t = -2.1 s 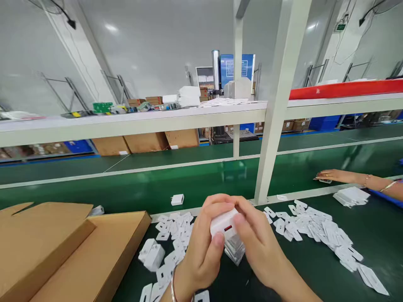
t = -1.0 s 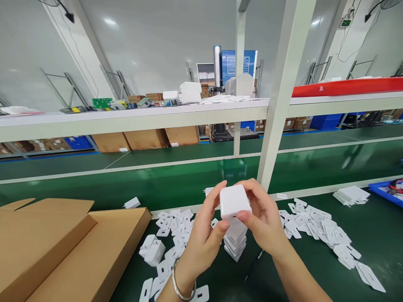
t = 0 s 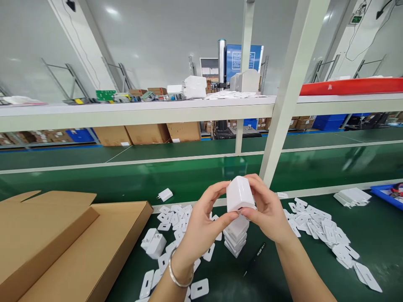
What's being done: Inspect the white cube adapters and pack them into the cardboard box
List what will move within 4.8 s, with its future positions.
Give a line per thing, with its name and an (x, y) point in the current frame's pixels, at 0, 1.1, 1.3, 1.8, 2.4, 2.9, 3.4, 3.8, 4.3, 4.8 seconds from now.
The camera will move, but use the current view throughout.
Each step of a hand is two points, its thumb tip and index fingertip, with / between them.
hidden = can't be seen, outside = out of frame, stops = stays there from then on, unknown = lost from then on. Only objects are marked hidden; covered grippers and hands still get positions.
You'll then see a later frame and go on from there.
white cube adapter: (240, 195) (235, 219) (238, 219) (235, 218) (228, 213) (283, 253) outside outside outside outside
stack of white cube adapters: (236, 235) (236, 235) (236, 235) (223, 252) (226, 241) (255, 254) (282, 291) (297, 301) outside outside
black pen: (254, 259) (254, 259) (254, 259) (263, 249) hidden hidden (276, 248) stops
left hand: (239, 209)/(232, 184) (238, 236)/(235, 193) (238, 237)/(238, 195) (236, 239)/(230, 192) (231, 253)/(234, 229) (239, 258)/(246, 238) (238, 263)/(255, 260) outside/(267, 260) outside/(280, 276) (285, 301)/(277, 268)
right hand: (239, 207)/(235, 183) (242, 227)/(225, 214) (270, 232)/(258, 234) (267, 252)/(262, 253) (231, 227)/(228, 198) (274, 255)/(277, 222) outside/(314, 272) outside/(320, 280) outside/(310, 275) (298, 298)/(289, 271)

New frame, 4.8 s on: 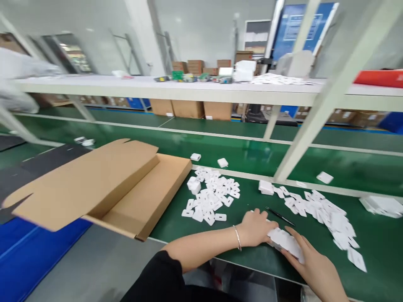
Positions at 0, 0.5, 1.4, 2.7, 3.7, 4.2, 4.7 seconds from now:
white cube adapter: (296, 250) (271, 224) (164, 184) (137, 185) stops
stack of white cube adapters: (283, 240) (251, 214) (142, 192) (118, 192) (117, 204) (123, 198) (123, 198)
left hand: (275, 242)/(276, 226) (241, 213)/(247, 199) (140, 203)/(134, 188) (118, 211)/(104, 210) (142, 184)/(143, 183) (157, 178)/(158, 169) (233, 190)/(236, 185)
right hand: (285, 245)/(284, 231) (257, 216)/(253, 196) (157, 191)/(150, 173) (138, 230)/(148, 224) (135, 247)/(148, 225) (164, 211)/(165, 197) (269, 197)/(267, 186)

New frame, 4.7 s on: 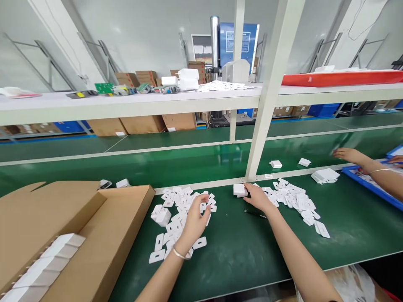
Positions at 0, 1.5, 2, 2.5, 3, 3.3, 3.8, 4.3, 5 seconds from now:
white cube adapter: (239, 190) (217, 206) (218, 207) (213, 211) (219, 204) (222, 207) (203, 196) (200, 194) (222, 202)
white cube adapter: (123, 183) (123, 183) (123, 183) (123, 183) (123, 183) (123, 183) (123, 183) (217, 181) (222, 190)
white slotted cover plate: hidden (227, 197) (219, 208) (214, 212) (219, 212) (223, 212) (203, 197) (200, 195) hidden
left hand: (207, 204)/(208, 197) (220, 210)/(217, 197) (220, 215)/(218, 199) (209, 212)/(211, 205) (215, 207)/(219, 194) (219, 209)/(225, 201) (199, 196)/(204, 192) (193, 194)/(199, 190) (220, 205)/(220, 199)
right hand: (245, 197)/(241, 187) (226, 200)/(224, 195) (220, 211)/(214, 201) (218, 211)/(211, 202) (221, 211)/(218, 199) (223, 207)/(220, 202) (222, 178)/(225, 170) (223, 186)/(223, 179) (224, 205)/(224, 196)

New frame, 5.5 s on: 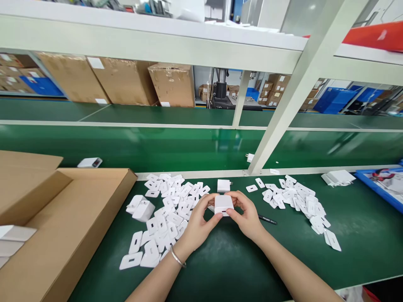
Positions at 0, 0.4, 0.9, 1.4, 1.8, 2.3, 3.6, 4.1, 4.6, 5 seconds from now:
white cube adapter: (224, 204) (223, 203) (221, 205) (209, 194) (180, 181) (11, 187) outside outside outside outside
white cube adapter: (225, 214) (225, 214) (225, 214) (225, 214) (225, 214) (225, 214) (225, 214) (225, 214) (225, 214) (217, 201)
left hand: (222, 211)/(221, 196) (220, 209)/(220, 195) (216, 209)/(217, 197) (208, 198)/(203, 189) (180, 176)/(174, 177) (45, 182)/(41, 176) outside outside (200, 198)/(195, 192) (226, 201)/(215, 191)
right hand: (225, 209)/(224, 196) (223, 211)/(223, 195) (223, 213)/(220, 199) (255, 191)/(245, 182) (246, 186)/(245, 180) (245, 187)/(244, 182) (244, 187)/(244, 182) (244, 186)/(244, 180) (239, 189)/(244, 182) (245, 189)/(247, 189)

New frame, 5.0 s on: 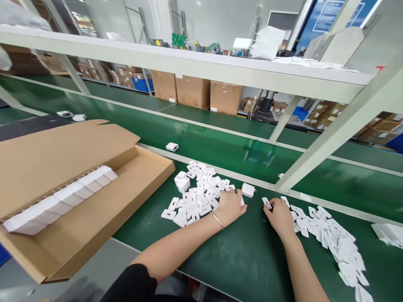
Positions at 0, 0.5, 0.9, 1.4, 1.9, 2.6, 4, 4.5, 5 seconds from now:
white cube adapter: (241, 200) (240, 205) (239, 211) (241, 207) (238, 209) (241, 206) (242, 208) (242, 210) (240, 211)
white slotted cover plate: (266, 203) (268, 195) (256, 206) (241, 208) (238, 212) (240, 212) (242, 210) (242, 212) (241, 215)
left hand: (246, 205)/(238, 193) (235, 210)/(243, 188) (236, 216)/(245, 200) (238, 213)/(244, 201) (234, 207)/(240, 205) (238, 208)/(248, 203) (241, 208)/(250, 203) (242, 210)/(248, 205) (240, 207)/(246, 208)
right hand: (267, 203)/(269, 204) (270, 199)/(272, 195) (257, 211)/(259, 199) (246, 212)/(243, 201) (242, 209)/(236, 203) (245, 208)/(244, 202) (248, 205)/(243, 203) (242, 209)/(242, 202) (245, 209)/(242, 205)

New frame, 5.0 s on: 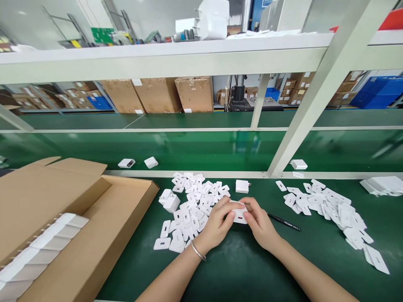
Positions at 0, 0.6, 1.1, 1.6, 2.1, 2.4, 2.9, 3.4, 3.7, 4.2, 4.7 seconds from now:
white cube adapter: (239, 213) (222, 193) (87, 196) (75, 208) (86, 212) stops
white cube adapter: (127, 164) (127, 164) (127, 164) (127, 164) (127, 164) (199, 164) (252, 170) (252, 204) (237, 206) (236, 212) (234, 211)
white slotted cover plate: (281, 185) (275, 185) (272, 185) (265, 190) (267, 187) (267, 190) (267, 189) (255, 199) (241, 209) (235, 219) (233, 219)
left hand: (236, 210)/(244, 208) (221, 189)/(225, 181) (98, 195)/(93, 190) (86, 206)/(72, 194) (162, 173)/(164, 163) (201, 163)/(198, 155) (222, 169)/(220, 159) (231, 211)/(237, 200) (228, 212)/(237, 207) (232, 219)/(239, 210) (228, 218)/(239, 207)
right hand: (243, 210)/(239, 206) (272, 183)/(274, 178) (267, 186)/(271, 182) (262, 186)/(265, 187) (267, 184)/(268, 180) (265, 191)/(265, 186) (265, 190)/(263, 187) (253, 203)/(248, 195) (242, 217)/(240, 208) (242, 214)/(239, 203) (237, 212)/(230, 207)

